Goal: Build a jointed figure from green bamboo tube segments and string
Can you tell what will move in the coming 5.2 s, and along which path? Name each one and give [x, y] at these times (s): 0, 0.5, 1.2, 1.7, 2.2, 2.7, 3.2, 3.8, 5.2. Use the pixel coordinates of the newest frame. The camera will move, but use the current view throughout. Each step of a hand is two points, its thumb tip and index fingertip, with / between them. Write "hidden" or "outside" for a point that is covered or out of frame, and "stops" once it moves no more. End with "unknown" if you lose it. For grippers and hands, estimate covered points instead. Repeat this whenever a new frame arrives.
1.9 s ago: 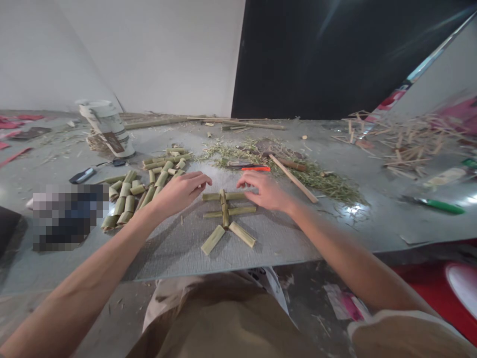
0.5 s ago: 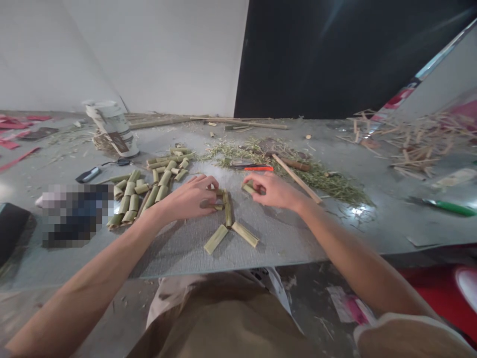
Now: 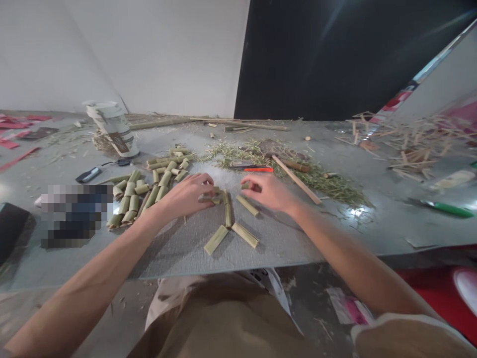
green bamboo tube segment: [211, 193] [210, 197] [200, 189] [198, 185] [199, 183] [200, 185] [201, 184] [203, 182] [183, 183]
green bamboo tube segment: [249, 185] [249, 190] [241, 192] [219, 178] [217, 179] stops
green bamboo tube segment: [212, 201] [212, 201] [200, 193] [199, 189] [199, 187] [203, 190] stops
green bamboo tube segment: [247, 205] [247, 205] [244, 198] [217, 183] stops
green bamboo tube segment: [229, 213] [229, 213] [229, 213] [229, 213] [229, 213] [229, 213] [229, 213] [222, 191] hidden
thick green bamboo tube segment: [216, 240] [216, 240] [216, 240] [216, 240] [216, 240] [216, 239] [204, 194] [203, 192] [203, 197]
thick green bamboo tube segment: [245, 236] [245, 236] [245, 236] [245, 236] [245, 236] [245, 236] [245, 236] [245, 236] [226, 195]
left hand: [213, 201]/[212, 199] [212, 201]/[210, 202] [202, 193]/[204, 184] [200, 188]/[200, 182] [201, 187]/[202, 183] [219, 244]/[221, 229] [201, 195]/[204, 192] [205, 196]/[208, 180] unknown
right hand: [244, 192]/[241, 188] [252, 196]/[243, 187] [245, 197]/[244, 196] [216, 187]/[214, 178] [219, 184]/[216, 179] [230, 197]/[227, 199] [231, 195]/[225, 198] [225, 211]/[244, 201] [219, 205]/[213, 175]

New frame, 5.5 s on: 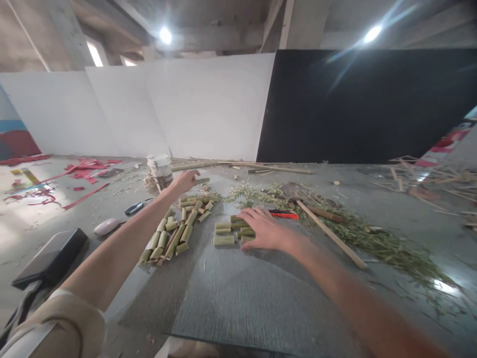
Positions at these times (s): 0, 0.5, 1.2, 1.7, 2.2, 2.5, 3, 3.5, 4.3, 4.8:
short bamboo stub: hidden hidden [216, 186] [233, 197] [244, 204] [242, 212] hidden hidden hidden hidden
small bamboo tube piece: hidden hidden hidden hidden [227, 206] [220, 210] [219, 208] [230, 224] [215, 196] [217, 200]
left hand: [203, 184]/[202, 179] [206, 206]/[205, 203] [216, 180]/[218, 190] [232, 195]/[234, 200] [231, 208]/[228, 208] [223, 214]/[220, 211] [223, 213]/[219, 211] [226, 229]/[232, 226] [217, 199]/[217, 195] [219, 204]/[220, 204]
right hand: [238, 250]/[235, 217] [231, 249]/[230, 220] [232, 246]/[231, 224] [232, 214]/[239, 208] [239, 209]/[240, 202] [242, 221]/[237, 208] [240, 208]/[242, 217] [228, 223]/[231, 227] [241, 211]/[245, 216] [241, 206]/[244, 215]

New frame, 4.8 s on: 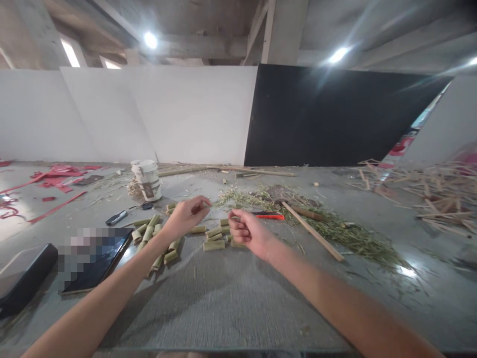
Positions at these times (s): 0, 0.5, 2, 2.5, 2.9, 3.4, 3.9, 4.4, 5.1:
thick green bamboo tube segment: [214, 245] [214, 245] [214, 245] [214, 245] [216, 240] [216, 233] [227, 280] [233, 280] [235, 278]
thick green bamboo tube segment: [241, 244] [241, 244] [241, 244] [241, 244] [247, 243] [250, 260] [245, 248] [240, 249] [236, 245]
left hand: [209, 209]/[209, 209] [201, 221]/[206, 219] [202, 218]/[199, 220] [210, 217]/[216, 213] [214, 244]/[212, 239] [219, 236]/[221, 237] [235, 272]/[236, 252] [242, 278]/[244, 240] [232, 252]/[232, 227]
right hand: [230, 209]/[233, 218] [251, 225]/[247, 227] [245, 226]/[243, 231] [241, 234]/[240, 233] [247, 244]/[239, 236] [246, 250]/[242, 252] [242, 239]/[247, 242] [237, 240]/[240, 242] [239, 230]/[239, 231]

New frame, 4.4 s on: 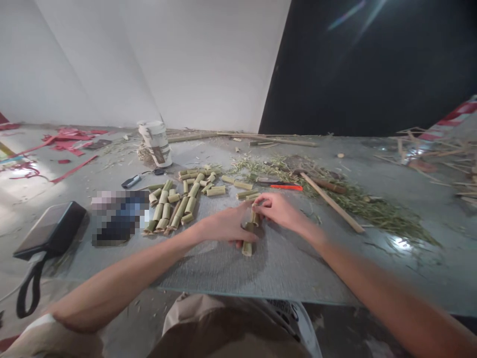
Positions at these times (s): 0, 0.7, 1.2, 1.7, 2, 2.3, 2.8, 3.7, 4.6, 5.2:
green bamboo tube segment: [216, 191] [216, 191] [219, 190] [216, 181] [221, 182] [228, 197] [233, 210] [237, 213] stops
green bamboo tube segment: [243, 185] [243, 185] [243, 185] [231, 180] [231, 169] [270, 189] [270, 217] [264, 208] [265, 217] [268, 219]
left hand: [258, 242]/[259, 208] [248, 219]/[247, 195] [215, 193]/[217, 190] [219, 182]/[217, 189] [224, 176]/[228, 185] [234, 202]/[233, 201] [233, 216]/[236, 209] [231, 214]/[231, 214] [234, 216]/[235, 214] [246, 193]/[244, 192]
right hand: [252, 208]/[254, 210] [254, 198]/[254, 199] [262, 199]/[259, 202] [236, 180]/[237, 181] [230, 170]/[228, 169] [269, 194]/[262, 188] [274, 222]/[262, 214] [256, 198]/[262, 211] [262, 219]/[261, 216] [263, 198]/[259, 195]

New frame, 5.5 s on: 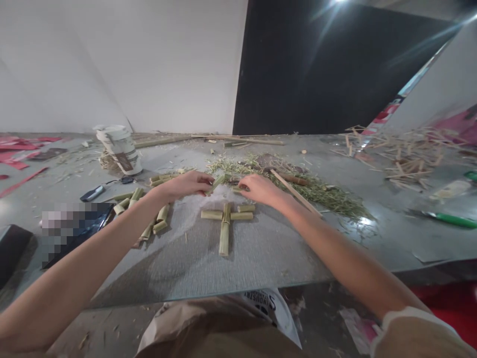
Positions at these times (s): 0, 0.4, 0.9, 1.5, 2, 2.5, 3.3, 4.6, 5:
green bamboo tube segment: [214, 185] [199, 202] [169, 252] [174, 239] [176, 240] [175, 240] [197, 215] [204, 261] [205, 268]
thin bamboo tube piece: hidden hidden [192, 190] [189, 189] [177, 192] [189, 190] stops
green bamboo tube segment: [238, 189] [242, 190] [244, 188] hidden hidden hidden [245, 207] [252, 216] [242, 265]
left hand: [215, 189]/[217, 191] [200, 210]/[210, 197] [183, 233]/[184, 243] [183, 239]/[184, 245] [184, 243]/[187, 243] [184, 243]/[187, 242] [201, 221]/[202, 207] [201, 265]/[197, 267] [199, 274]/[197, 273]
right hand: [243, 191]/[241, 192] [246, 193]/[243, 191] [249, 192]/[244, 190] [198, 189]/[196, 193] [189, 193]/[181, 194] [203, 189]/[193, 189] [252, 206]/[250, 207] [253, 219]/[255, 219] [246, 270]/[246, 269]

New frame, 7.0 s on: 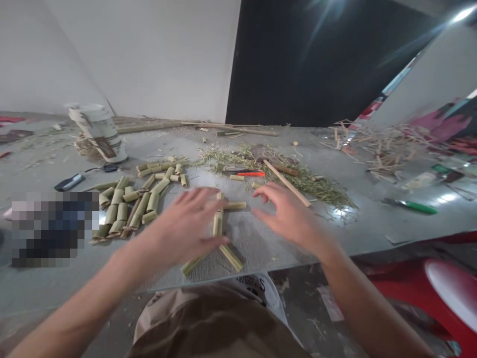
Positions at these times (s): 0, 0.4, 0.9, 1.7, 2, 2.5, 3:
green bamboo tube segment: [236, 206] hidden hidden [219, 191] [223, 194] [220, 188] [220, 188]
green bamboo tube segment: [195, 262] [191, 266] [194, 259] [190, 233] stops
thick green bamboo tube segment: [218, 226] [218, 232] [217, 229] [209, 208] stops
green bamboo tube segment: [231, 258] [231, 255] [230, 253] [214, 229] [214, 229] [214, 229] [221, 232]
left hand: [219, 230]/[219, 199] [226, 265]/[236, 213] [224, 251]/[232, 215] [214, 219]/[221, 196] [193, 191]/[198, 185] [192, 188]/[194, 190] [195, 197]/[193, 196]
right hand: [253, 212]/[253, 199] [225, 258]/[230, 203] [223, 245]/[226, 202] [218, 205]/[218, 190] [228, 194]/[224, 191] [218, 204]/[221, 203] [218, 232]/[216, 235]

